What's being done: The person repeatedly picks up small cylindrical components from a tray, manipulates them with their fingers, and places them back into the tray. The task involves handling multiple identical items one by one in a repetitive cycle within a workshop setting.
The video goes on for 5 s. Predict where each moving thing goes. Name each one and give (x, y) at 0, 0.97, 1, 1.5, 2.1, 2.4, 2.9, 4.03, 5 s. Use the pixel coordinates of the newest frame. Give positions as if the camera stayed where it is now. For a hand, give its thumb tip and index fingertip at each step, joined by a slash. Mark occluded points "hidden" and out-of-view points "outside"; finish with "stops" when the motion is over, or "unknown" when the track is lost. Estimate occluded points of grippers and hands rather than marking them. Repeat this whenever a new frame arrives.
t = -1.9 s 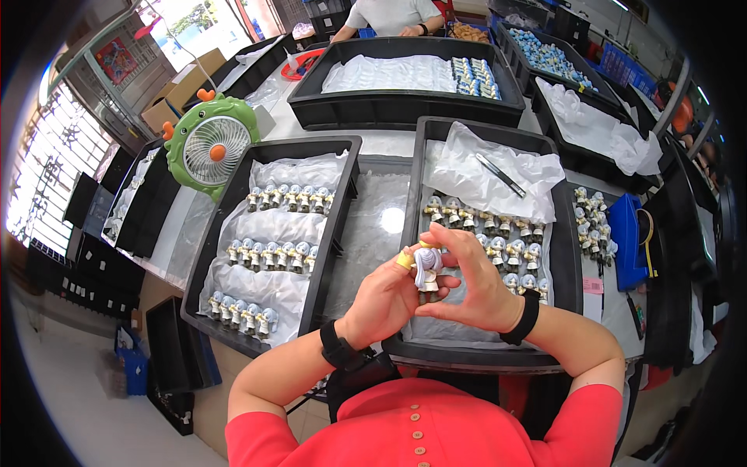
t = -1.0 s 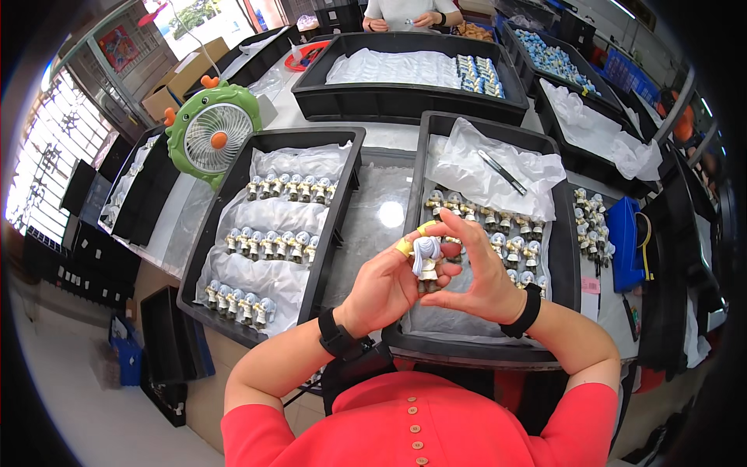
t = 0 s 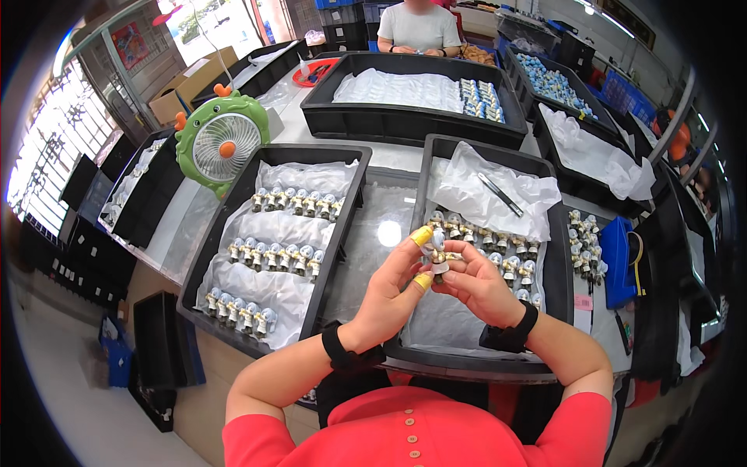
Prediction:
small white-robed figurine with pale blue hair: (438, 255) (430, 263) (430, 263) (432, 264) (435, 271) (435, 270) (437, 271) (432, 280) (434, 266)
left hand: (428, 276)/(422, 228) (430, 269)/(426, 235) (430, 269)/(426, 235) (429, 270)/(429, 236) (431, 276)/(433, 256) (431, 276)/(433, 257) (431, 275)/(433, 258) (417, 270)/(430, 262) (425, 259)/(434, 238)
right hand: (446, 271)/(438, 244) (442, 276)/(441, 263) (442, 276)/(441, 263) (441, 275)/(442, 263) (444, 275)/(443, 266) (446, 276)/(443, 267) (446, 277)/(446, 267) (441, 285)/(438, 262) (446, 274)/(444, 256)

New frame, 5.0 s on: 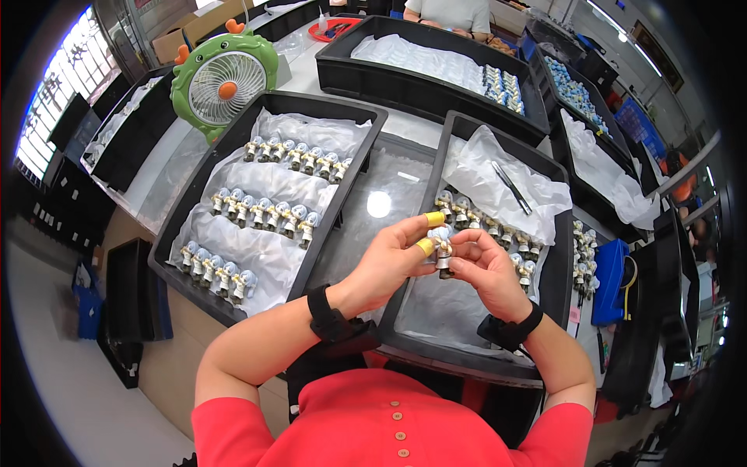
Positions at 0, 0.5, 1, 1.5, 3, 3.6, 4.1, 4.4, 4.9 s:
left hand: (436, 241)/(446, 219) (436, 238)/(445, 215) (427, 232)/(432, 215) (424, 231)/(433, 216) (438, 254)/(449, 223) (438, 256)/(448, 224) (441, 256)/(451, 225) stops
right hand: (454, 261)/(453, 241) (451, 258)/(453, 238) (451, 260)/(447, 233) (454, 256)/(447, 238) (463, 256)/(457, 250) (462, 261)/(457, 246) (464, 260)/(459, 250) stops

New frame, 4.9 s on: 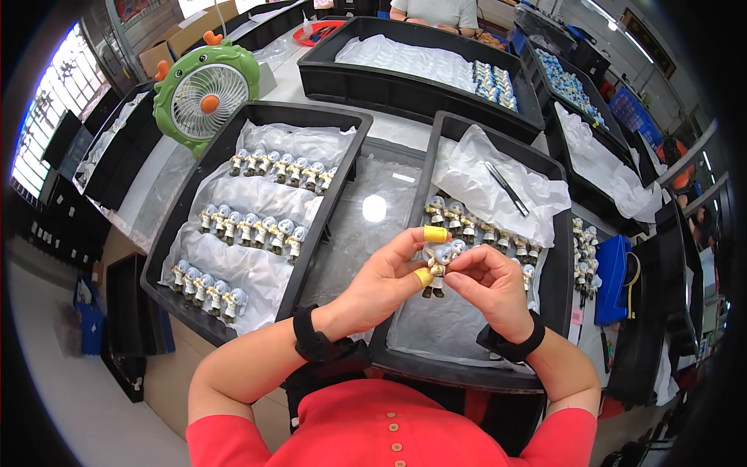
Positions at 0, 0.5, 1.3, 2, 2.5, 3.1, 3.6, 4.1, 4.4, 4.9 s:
small white-robed figurine with pale blue hair: (438, 270) (438, 268) (437, 266) (439, 264) (437, 259) (433, 252) (434, 252) (437, 253) (436, 266) (440, 265)
left hand: (434, 276)/(445, 236) (435, 276)/(444, 238) (434, 279)/(448, 239) (434, 279)/(445, 235) (436, 274)/(439, 230) (429, 269)/(437, 219) (429, 270)/(432, 219) (435, 273)/(432, 221) (436, 273)/(434, 228) (410, 244)/(431, 226)
right hand: (451, 279)/(454, 267) (450, 280)/(458, 269) (449, 280)/(457, 267) (451, 277)/(459, 263) (450, 274)/(454, 255) (444, 264)/(451, 245) (426, 290)/(441, 226) (431, 288)/(444, 230) (435, 291)/(451, 238) (435, 300)/(450, 235)

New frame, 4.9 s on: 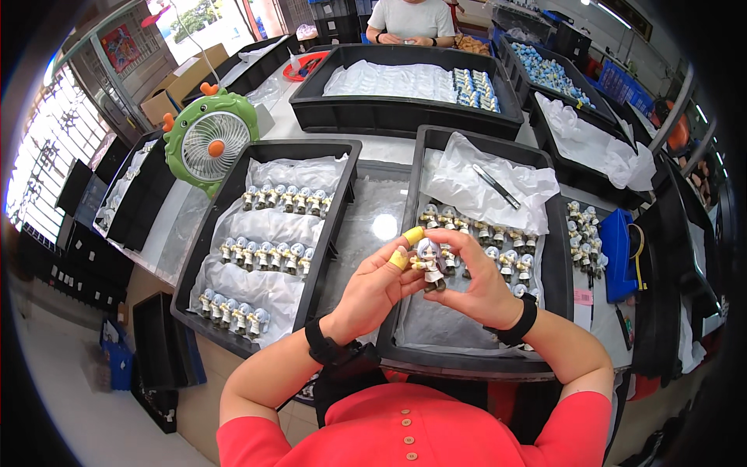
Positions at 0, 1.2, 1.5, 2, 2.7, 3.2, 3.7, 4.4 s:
small white-robed figurine with pale blue hair: (431, 264) (424, 269) (424, 269) (426, 261) (430, 278) (429, 280) (262, 303) hidden
left hand: (400, 249)/(420, 231) (431, 280)/(414, 262) (430, 281)/(415, 260) (429, 275)/(417, 251) (430, 278)/(440, 251) (424, 282)/(437, 238) (275, 311)/(273, 286) (277, 319)/(279, 305)
right hand: (431, 296)/(433, 235) (419, 308)/(426, 239) (418, 310)/(425, 237) (421, 302)/(427, 236) (424, 305)/(434, 247) (427, 303)/(440, 237) (443, 289)/(450, 222) (463, 255)/(461, 214)

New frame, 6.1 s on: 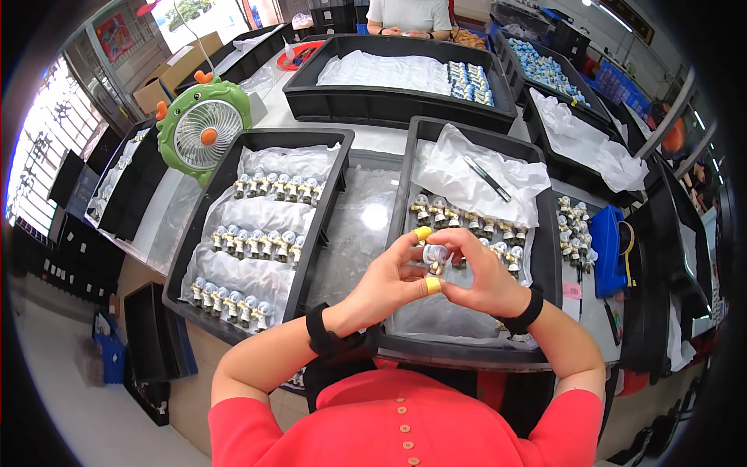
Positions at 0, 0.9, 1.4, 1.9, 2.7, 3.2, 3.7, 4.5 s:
small white-robed figurine with pale blue hair: (435, 262) (433, 258) (433, 264) (429, 273) (425, 273) (423, 266) (432, 244) (430, 248)
left hand: (437, 281)/(429, 234) (420, 256)/(425, 233) (419, 253)/(432, 246) (415, 246)/(449, 245) (405, 238)/(446, 247) (404, 240)/(432, 231) (406, 239)/(421, 219) (413, 246)/(420, 232)
right hand: (443, 286)/(434, 239) (434, 295)/(445, 220) (432, 294)/(442, 225) (423, 316)/(444, 224) (424, 312)/(439, 224) (430, 297)/(437, 254) (459, 260)/(464, 229) (439, 268)/(442, 236)

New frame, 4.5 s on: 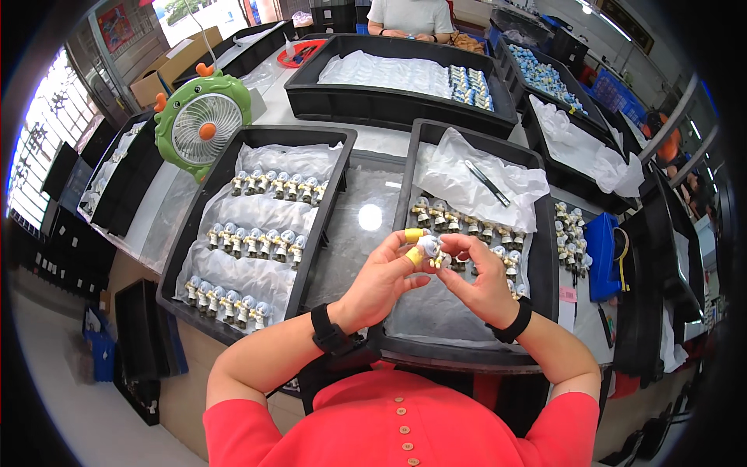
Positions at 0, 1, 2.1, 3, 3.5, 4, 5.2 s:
small white-robed figurine with pale blue hair: (434, 251) (618, 415) (585, 371) hidden hidden hidden hidden
small white-robed figurine with pale blue hair: hidden (488, 292) (488, 292) (488, 292) (463, 279) (445, 264) (441, 258)
left hand: (418, 249)/(424, 235) (408, 252)/(422, 241) (422, 281)/(428, 272) (423, 260)/(432, 252) (439, 284)/(445, 262) (437, 273)/(440, 245) (424, 253)/(434, 231)
right hand: (443, 271)/(446, 239) (613, 419)/(623, 405) (581, 371)/(589, 367) (499, 293)/(505, 275) (468, 290)/(472, 262) (445, 276)/(452, 244) (442, 290)/(450, 231)

